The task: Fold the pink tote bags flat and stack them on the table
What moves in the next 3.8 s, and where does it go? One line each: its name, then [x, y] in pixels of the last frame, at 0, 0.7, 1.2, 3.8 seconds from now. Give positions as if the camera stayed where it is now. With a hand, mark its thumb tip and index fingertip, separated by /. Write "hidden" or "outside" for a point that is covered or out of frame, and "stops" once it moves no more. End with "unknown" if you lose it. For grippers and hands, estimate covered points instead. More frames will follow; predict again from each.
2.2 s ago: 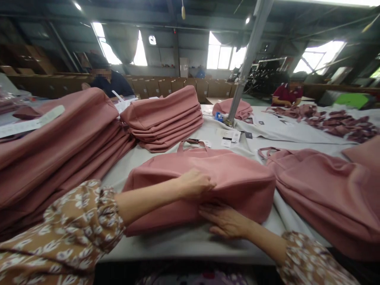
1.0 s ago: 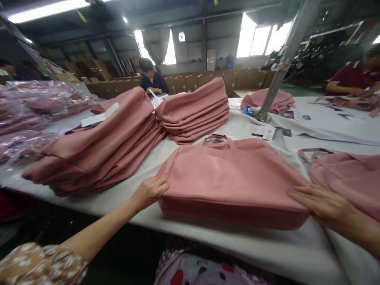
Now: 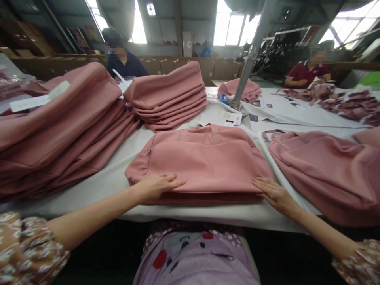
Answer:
pink tote bag: [199, 166] [198, 169] [211, 169] [201, 169]
left hand: [163, 188]/[185, 182] [172, 210]/[182, 194] [171, 198]/[175, 180] [148, 164]/[144, 149]
right hand: [259, 192]/[251, 182] [240, 177]/[235, 164] [244, 179]/[239, 167] [231, 181]/[228, 168]

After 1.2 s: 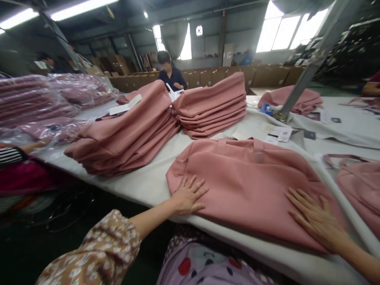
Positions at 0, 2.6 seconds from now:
pink tote bag: [246, 188] [236, 186]
left hand: [201, 208]/[207, 190] [189, 171]/[187, 156]
right hand: [290, 211]/[283, 194] [270, 209]/[267, 191]

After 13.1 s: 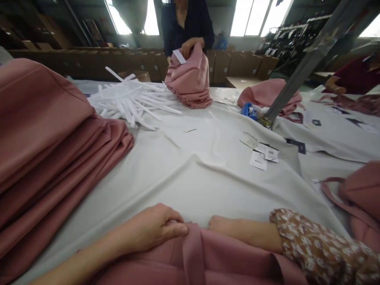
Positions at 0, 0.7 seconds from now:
pink tote bag: [208, 263] [216, 274]
left hand: [187, 228]/[183, 233] [176, 246]/[185, 217]

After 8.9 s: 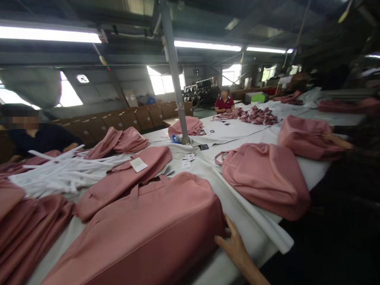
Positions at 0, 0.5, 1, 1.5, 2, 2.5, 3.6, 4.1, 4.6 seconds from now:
pink tote bag: [145, 236] [144, 247] [157, 239] [166, 233] [160, 226] [153, 229] [145, 233] [153, 227] [165, 217]
right hand: [217, 236]/[223, 214] [223, 248]/[226, 230] [219, 228]/[226, 200] [213, 218]/[200, 202] [220, 210]/[211, 210] outside [209, 214]/[191, 192] [215, 218]/[202, 220] [212, 234]/[202, 211]

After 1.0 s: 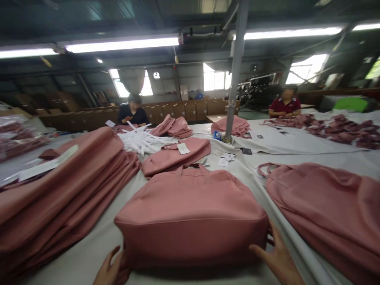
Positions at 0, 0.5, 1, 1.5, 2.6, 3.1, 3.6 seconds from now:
pink tote bag: [191, 215] [201, 215] [196, 207] [193, 206] [184, 206] [189, 204] [199, 201]
left hand: [125, 243]/[121, 243] [152, 244]/[155, 219] [148, 223]/[150, 231] [182, 232]/[196, 197] [179, 223]/[196, 214] [173, 241]/[189, 233] [205, 251]/[207, 224]
right hand: [254, 241]/[269, 217] [249, 227]/[239, 204] [259, 223]/[247, 218] outside/[190, 275] [245, 221]/[230, 191] [250, 228]/[235, 222] [242, 242]/[235, 214]

